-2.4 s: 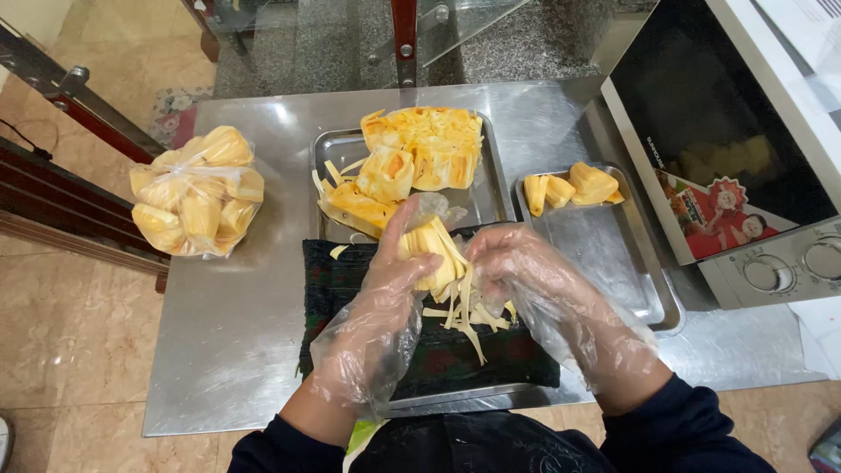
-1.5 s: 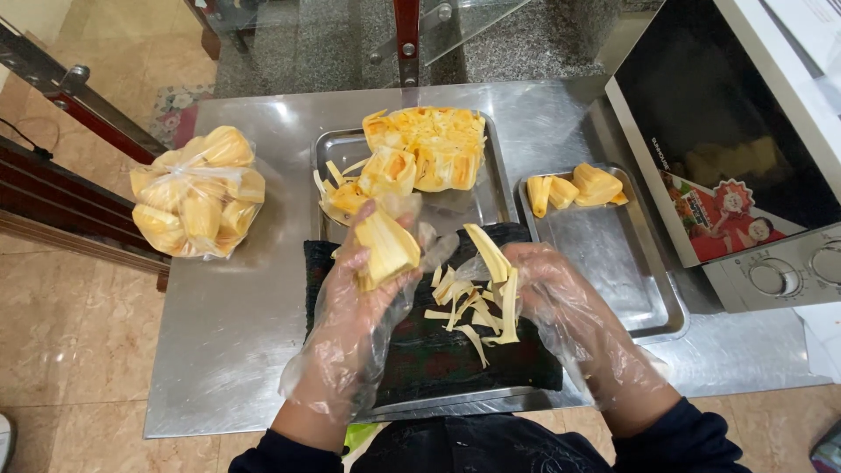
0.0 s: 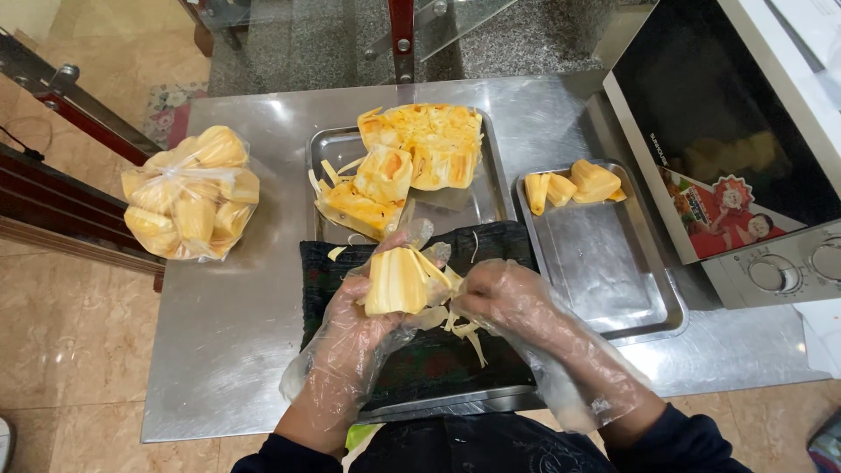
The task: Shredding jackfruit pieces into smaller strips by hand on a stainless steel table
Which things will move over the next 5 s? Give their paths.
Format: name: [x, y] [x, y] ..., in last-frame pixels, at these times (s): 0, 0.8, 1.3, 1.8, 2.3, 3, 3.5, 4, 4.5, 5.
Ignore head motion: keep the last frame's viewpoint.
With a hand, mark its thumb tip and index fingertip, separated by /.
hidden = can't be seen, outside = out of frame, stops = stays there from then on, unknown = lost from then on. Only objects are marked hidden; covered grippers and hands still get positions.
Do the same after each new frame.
yellow jackfruit pod: [397, 282] [413, 288] [415, 291] [414, 284] [418, 277] [415, 273] [424, 275] [429, 278] stops
thin pale jackfruit strip: [434, 269] [446, 266] [581, 199] [548, 176] [551, 188] [553, 195] [555, 202] stops
left hand: [369, 286]/[407, 229] [391, 286]/[419, 242] [395, 290]/[421, 241] [393, 282]/[417, 238] [388, 271]/[416, 235] [378, 262]/[410, 229] [411, 257]/[429, 231] [422, 280]/[420, 230] stops
right hand: [449, 303]/[461, 297] [464, 285]/[457, 271] [566, 215]/[567, 209] [557, 196]/[565, 192] [557, 215]/[557, 193] [534, 220]/[527, 195] [456, 293]/[449, 271] [459, 296]/[462, 288] [460, 288]/[474, 292] [462, 285]/[475, 288]

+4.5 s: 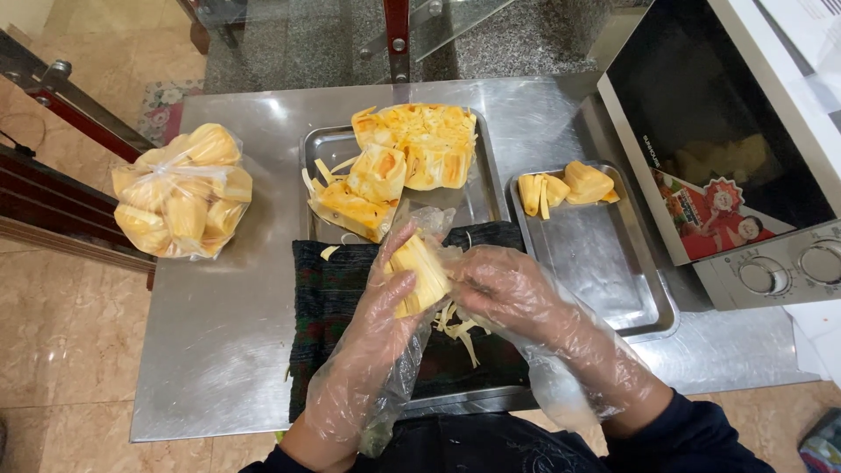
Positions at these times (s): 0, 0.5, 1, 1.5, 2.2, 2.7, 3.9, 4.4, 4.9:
yellow jackfruit pod: [419, 275] [421, 275] [425, 289] [408, 270] [416, 279] [419, 284] [413, 309] [370, 275] [361, 272]
left hand: [411, 275]/[410, 227] [415, 273]/[412, 228] [419, 289]/[434, 238] [391, 264]/[400, 223] [414, 285]/[405, 232] [420, 287]/[407, 235] [399, 318]/[445, 230] [333, 263]/[367, 231] [340, 251]/[373, 224]
right hand: [449, 284]/[462, 288] [451, 281]/[464, 284] [501, 247]/[490, 235] [457, 305]/[471, 267] [447, 308]/[443, 287] [447, 305]/[454, 300] [538, 248]/[537, 233] [466, 305]/[495, 309] [458, 300]/[466, 299]

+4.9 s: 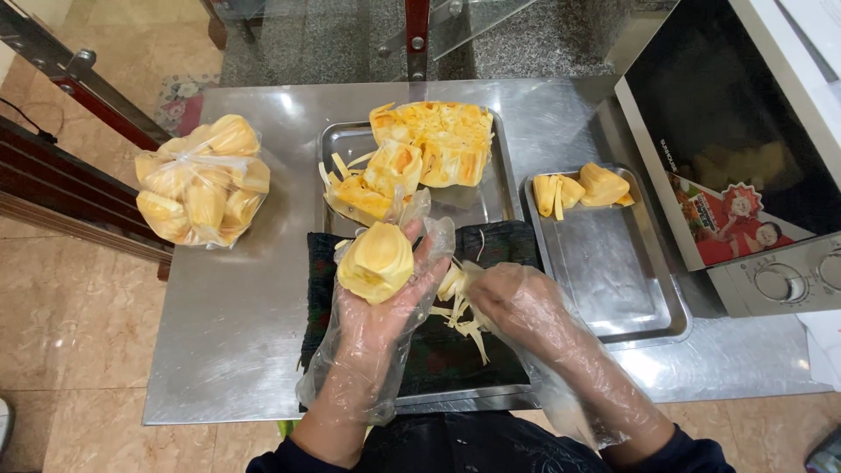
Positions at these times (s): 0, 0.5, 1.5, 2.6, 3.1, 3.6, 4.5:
yellow jackfruit pod: [376, 263] [405, 255] [447, 249] [519, 249] [524, 255] [441, 276] [435, 256]
left hand: [357, 242]/[390, 216] [369, 232]/[393, 219] [370, 216]/[404, 194] [415, 257]/[359, 216] [425, 254]/[416, 223] [401, 243]/[434, 229] [415, 216]/[438, 211]
right hand: [470, 295]/[478, 294] [447, 304]/[466, 295] [468, 258]/[462, 231] [530, 239]/[513, 241] [528, 269]/[502, 249] [472, 286]/[461, 249] [442, 278]/[444, 244]

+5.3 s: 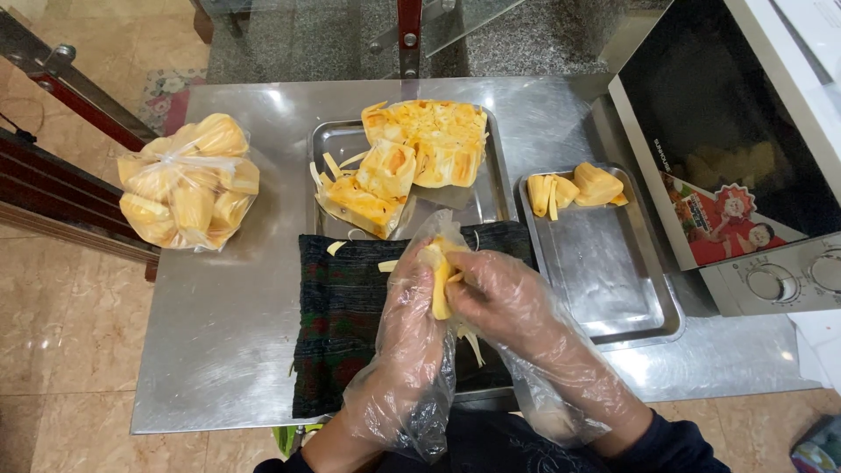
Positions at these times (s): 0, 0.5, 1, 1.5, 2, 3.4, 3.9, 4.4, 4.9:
yellow jackfruit pod: [443, 276] [439, 276] [392, 257] [414, 259] [439, 267] [501, 253] [591, 228] [628, 211] [626, 207]
left hand: [422, 264]/[424, 238] [403, 253]/[428, 235] [346, 245]/[381, 229] [348, 240]/[395, 222] [401, 237]/[422, 224] [447, 287]/[435, 218] [357, 276]/[370, 208] [367, 264]/[355, 230] [367, 263]/[361, 230]
right hand: [452, 289]/[444, 264] [472, 280]/[470, 266] [477, 326]/[460, 290] [474, 292]/[473, 250] [445, 317]/[471, 245] [514, 277]/[497, 243] [599, 246]/[586, 231] [610, 230]/[639, 222] [600, 225]/[641, 210]

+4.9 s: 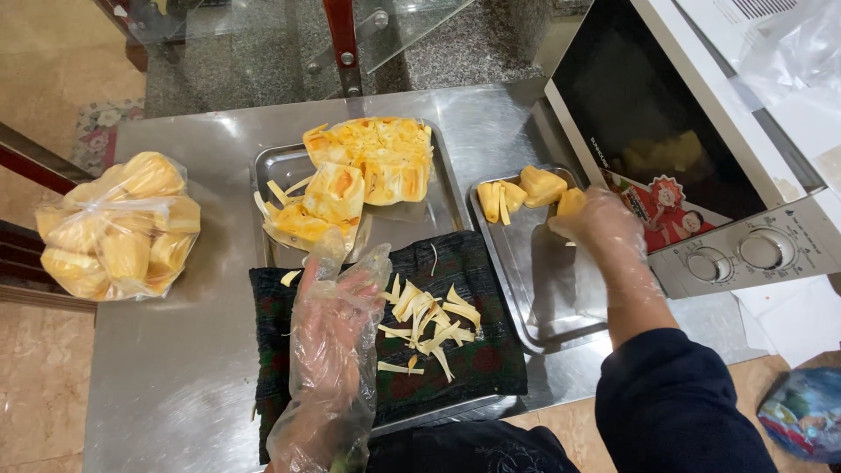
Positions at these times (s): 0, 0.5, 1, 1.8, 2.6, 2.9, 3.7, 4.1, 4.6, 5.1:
left hand: [316, 296]/[311, 260] [308, 294]/[312, 258] [306, 297]/[309, 266] [317, 284]/[327, 263] [298, 318]/[298, 265] [341, 308]/[271, 259] [282, 272]/[313, 229] [295, 261]/[315, 231] [327, 323]/[321, 258] [386, 374]/[344, 270]
right hand: [549, 227]/[586, 208] [592, 190]/[605, 164] [596, 243]/[599, 243] [473, 296]/[462, 285] [420, 300]/[418, 289] [416, 331]/[407, 263] [382, 371]/[375, 367] [393, 389]/[383, 388] [448, 343]/[422, 295] [483, 293]/[472, 245]

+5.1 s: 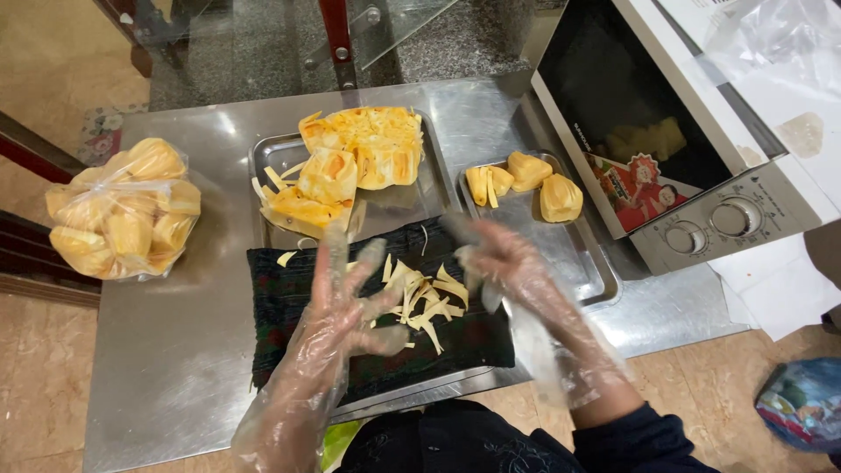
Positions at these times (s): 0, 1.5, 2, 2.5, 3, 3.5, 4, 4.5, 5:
yellow jackfruit pod: [560, 198] [471, 213] [387, 231] [380, 237] [386, 239] [382, 255] [385, 258] [387, 261] [363, 258]
yellow jackfruit wedge: hidden hidden hidden hidden hidden hidden [397, 238] [413, 237] [431, 261]
left hand: [364, 312]/[329, 229] [457, 255]/[442, 214] [361, 212]/[390, 219] [339, 217]/[375, 222] [365, 227]/[379, 214] [389, 252]/[377, 229] [384, 250]/[375, 237] [377, 237]/[394, 234] [327, 232]/[364, 244]
right hand: [462, 255]/[452, 213] [462, 252]/[486, 187] [382, 287]/[410, 188] [432, 259]/[463, 178] [421, 261]/[415, 213] [401, 274]/[398, 249] [416, 249]/[404, 234] [424, 231]/[405, 217] [442, 254]/[432, 237]

